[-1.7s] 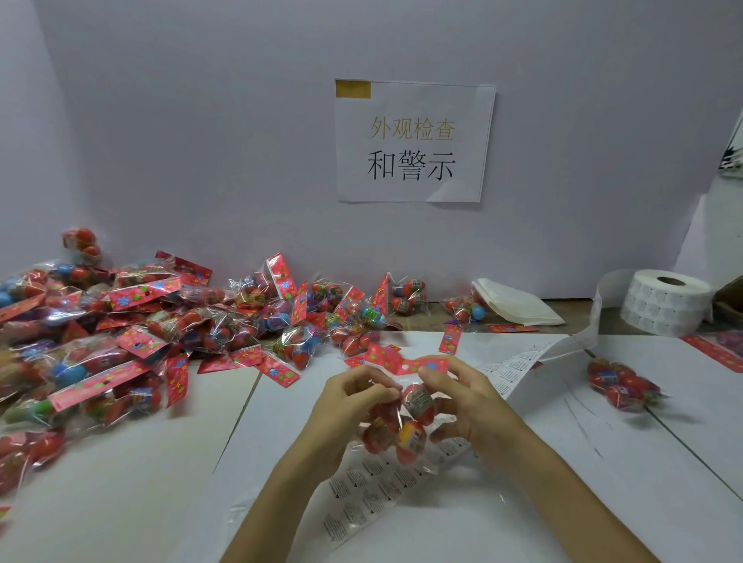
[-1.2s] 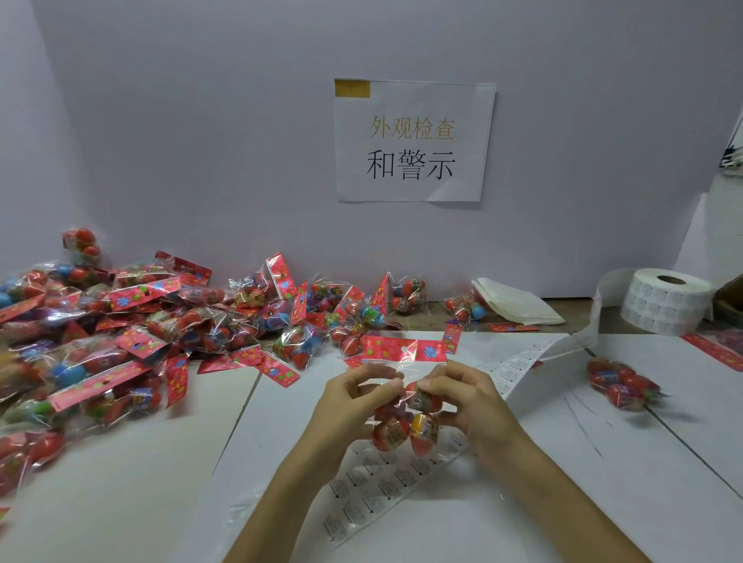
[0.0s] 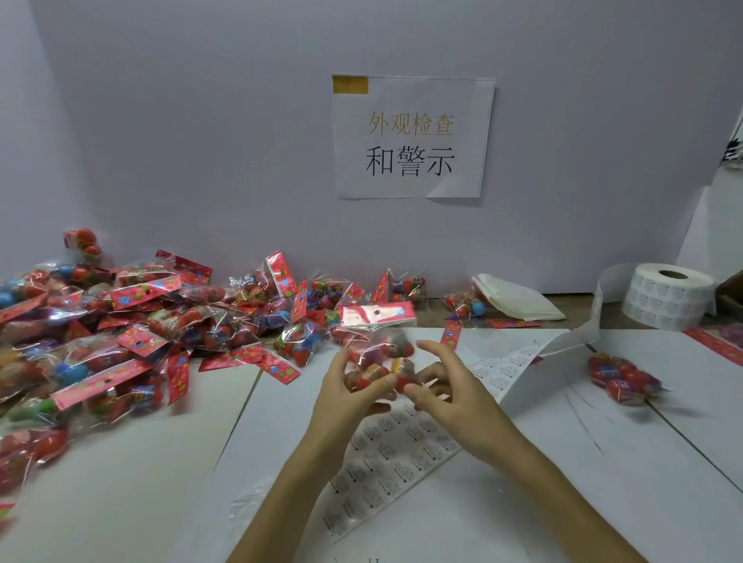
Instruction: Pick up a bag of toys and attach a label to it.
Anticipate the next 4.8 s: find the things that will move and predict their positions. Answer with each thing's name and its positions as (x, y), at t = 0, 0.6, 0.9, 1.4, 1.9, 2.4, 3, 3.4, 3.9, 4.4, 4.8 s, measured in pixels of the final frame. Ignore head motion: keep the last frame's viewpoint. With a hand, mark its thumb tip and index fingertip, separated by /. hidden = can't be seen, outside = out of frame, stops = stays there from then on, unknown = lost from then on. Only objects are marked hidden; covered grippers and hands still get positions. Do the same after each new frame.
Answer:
bag of red, purple and yellow toy eggs: (380, 354) (344, 371) (340, 365) stops
long strip of white labels: (412, 443) (412, 443) (413, 446) (419, 441) (416, 442) (419, 446) (414, 445) (414, 447) (412, 448) (408, 453) (402, 463)
left hand: (399, 372)/(374, 348) (356, 378)/(315, 328) (412, 421)/(408, 404) (411, 423)/(395, 403) (406, 402)/(416, 401) (410, 407)/(421, 397) (397, 411)/(417, 397) (402, 401)/(418, 391) (402, 389)/(416, 391) (394, 388)/(410, 395) (401, 382)/(411, 395)
right hand: (401, 384)/(411, 343) (406, 438)/(402, 397) (403, 434)/(413, 379) (418, 404)/(410, 373) (415, 393)/(412, 389) (409, 392)/(410, 387) (407, 395)/(408, 393) (407, 397)/(408, 389) (407, 398)/(404, 394) (397, 409)/(396, 409) (397, 430)/(389, 430)

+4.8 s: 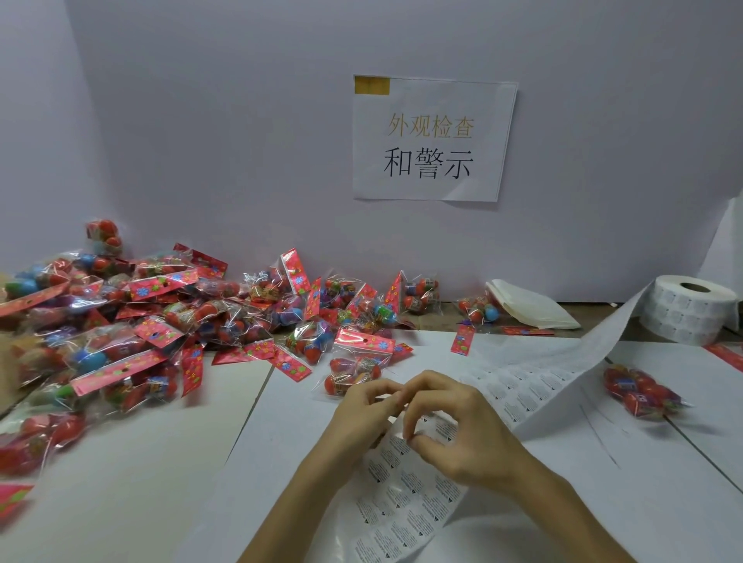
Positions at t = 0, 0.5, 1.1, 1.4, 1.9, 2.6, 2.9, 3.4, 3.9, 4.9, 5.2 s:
bag of red, purple and yellow toy eggs: (355, 366) (355, 366) (355, 366) (355, 366) (355, 366) (354, 378) (362, 357) (427, 360) (420, 395) (371, 349) (366, 349)
long strip of white labels: (416, 467) (422, 466) (439, 455) stops
small white label: hidden hidden (429, 378) (418, 384) (417, 385) (419, 372) (446, 329) (477, 318) (454, 317) (433, 333) (413, 346)
left hand: (414, 385)/(424, 398) (410, 409)/(420, 390) (429, 374)/(426, 371) (413, 378)/(414, 374) (393, 360)/(390, 340) (375, 395)/(350, 364) (384, 379)/(363, 342) (432, 371)/(412, 338) (415, 375)/(421, 379) (396, 361)/(384, 347) (395, 359)/(385, 341)
right hand: (409, 433)/(402, 432) (409, 417)/(407, 416) (425, 383)/(436, 371) (415, 388)/(429, 367) (419, 383)/(422, 385) (426, 380)/(427, 375) (429, 371)/(448, 335) (441, 361)/(469, 322) (430, 371)/(454, 322) (447, 362)/(435, 342) (444, 367)/(416, 352)

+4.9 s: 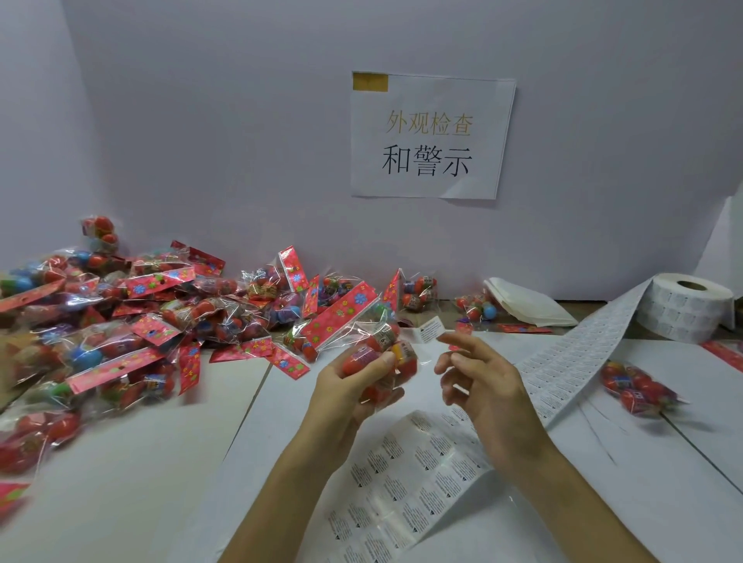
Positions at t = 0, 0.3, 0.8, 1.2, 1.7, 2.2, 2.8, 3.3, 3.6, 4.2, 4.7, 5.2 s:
bag of red, purple and yellow toy eggs: (369, 346) (364, 346) (359, 342) (349, 338) (348, 339) (375, 344) (392, 350) (389, 352) (387, 354) (387, 355) (388, 354) (439, 390)
small white label: (432, 330) (412, 343) (404, 344) (394, 346) (394, 346) (417, 365) (426, 376) (421, 378) (417, 379) (417, 382) (415, 387) hidden
left hand: (395, 358)/(382, 344) (394, 356)/(383, 338) (399, 361)/(384, 342) (389, 359)/(378, 346) (389, 359)/(376, 342) (418, 377)/(402, 352) (423, 386)/(421, 362) (419, 372)/(404, 349) (416, 376)/(400, 349) (426, 380)/(402, 354) (412, 374)/(397, 353) (449, 418)/(435, 391)
right hand: (445, 359)/(433, 339) (442, 364)/(414, 349) (429, 372)/(404, 351) (418, 376)/(395, 350) (419, 376)/(398, 349) (423, 367)/(426, 375) (432, 365)/(424, 371) (428, 365)/(424, 370) (416, 375)/(420, 370) (423, 375)/(424, 368) (421, 393)/(424, 340) (448, 369)/(443, 365)

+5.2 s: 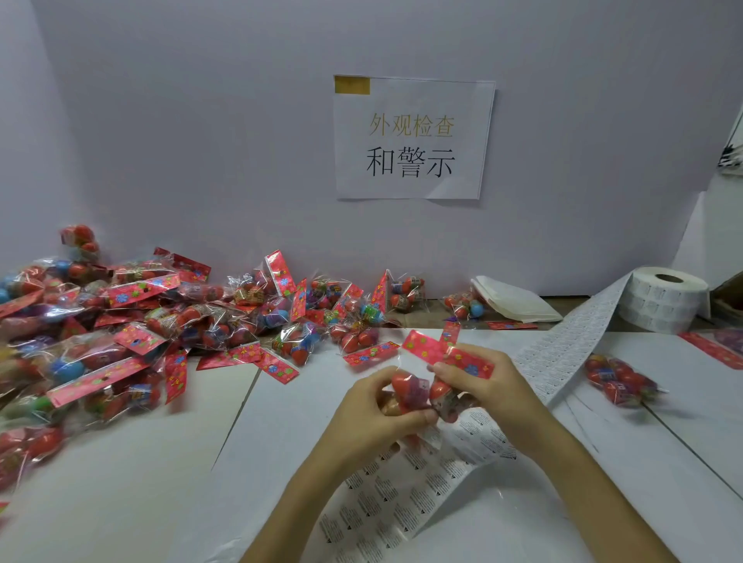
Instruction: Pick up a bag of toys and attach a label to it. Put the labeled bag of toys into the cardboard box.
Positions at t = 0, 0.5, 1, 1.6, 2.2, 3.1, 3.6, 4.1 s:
bag of red, purple and yellow toy eggs: (426, 389) (634, 284) hidden hidden hidden hidden hidden hidden
bag of red and pink toy eggs: (362, 344) (362, 344) (362, 344) (362, 344) (344, 340) (383, 361) (415, 378) (378, 354)
bag of green, blue and red toy eggs: (294, 344) (294, 344) (294, 344) (294, 344) (300, 360) (297, 370) stops
bag of blue, orange and green toy eggs: hidden hidden (337, 326) (327, 332) (318, 338) (336, 352) stops
left hand: (437, 417)/(423, 390) (396, 358)/(393, 351) (401, 390)/(400, 380) (406, 430)/(397, 403) (403, 432)/(394, 404) (394, 400)/(381, 370) (401, 366)/(406, 371) (365, 347)/(369, 343)
right hand: (434, 368)/(430, 365) (645, 310)/(635, 303) (491, 342)/(483, 327) (312, 338)/(327, 265) (341, 348)/(339, 333) (388, 326)/(377, 317) (444, 344)/(426, 327) (403, 390)/(399, 393)

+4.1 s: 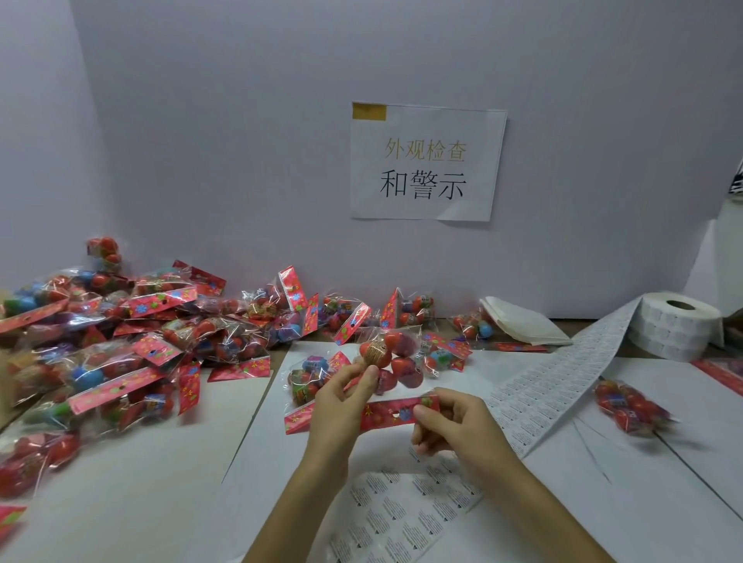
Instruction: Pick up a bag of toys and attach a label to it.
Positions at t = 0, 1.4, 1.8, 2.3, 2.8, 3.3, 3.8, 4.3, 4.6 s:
bag of red and pink toy eggs: (390, 374) (412, 377) (442, 382) (403, 383) (407, 366) (403, 370) (376, 413) (380, 430) (361, 420)
bag of green, blue and red toy eggs: (308, 385) (308, 385) (308, 385) (308, 385) (308, 385) (308, 385) (308, 385) (288, 379) (289, 380)
left hand: (376, 366)/(380, 361) (410, 382)/(419, 395) (412, 388)/(413, 395) (392, 374)/(413, 382) (394, 372)/(414, 377) (393, 380)/(416, 373) (382, 393)/(355, 355) (367, 420)/(362, 371) (339, 414)/(351, 372)
right hand: (413, 410)/(409, 413) (417, 382)/(411, 377) (453, 366)/(453, 355) (439, 416)/(403, 369) (434, 379)/(410, 383) (414, 405)/(418, 380) (424, 425)/(420, 386) (430, 490)/(411, 436) (430, 485)/(413, 432)

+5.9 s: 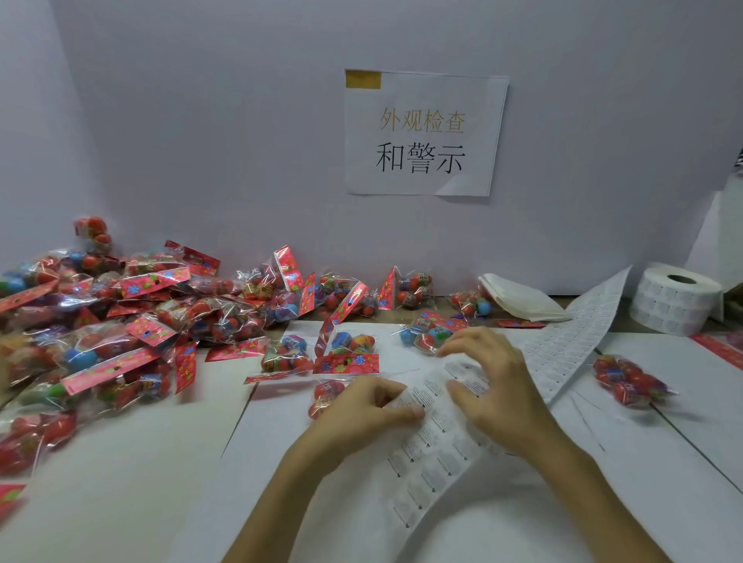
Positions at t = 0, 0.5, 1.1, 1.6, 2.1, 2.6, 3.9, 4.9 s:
long strip of white labels: (443, 424) (444, 440) (445, 442) (444, 438) (444, 438) (443, 438) (441, 444) (498, 470)
small white label: hidden hidden hidden hidden hidden hidden (429, 400) (455, 380)
left hand: (423, 405)/(427, 414) (426, 406)/(443, 410) (422, 420)/(439, 413) (426, 420)/(439, 402) (423, 424)/(438, 402) (422, 426)/(434, 397) (423, 401)/(435, 397) (455, 441)/(473, 447)
right hand: (441, 384)/(434, 364) (416, 405)/(425, 392) (426, 392)/(426, 399) (431, 387)/(431, 395) (429, 386)/(434, 398) (436, 387)/(431, 392) (425, 393)/(424, 375) (459, 364)/(448, 353)

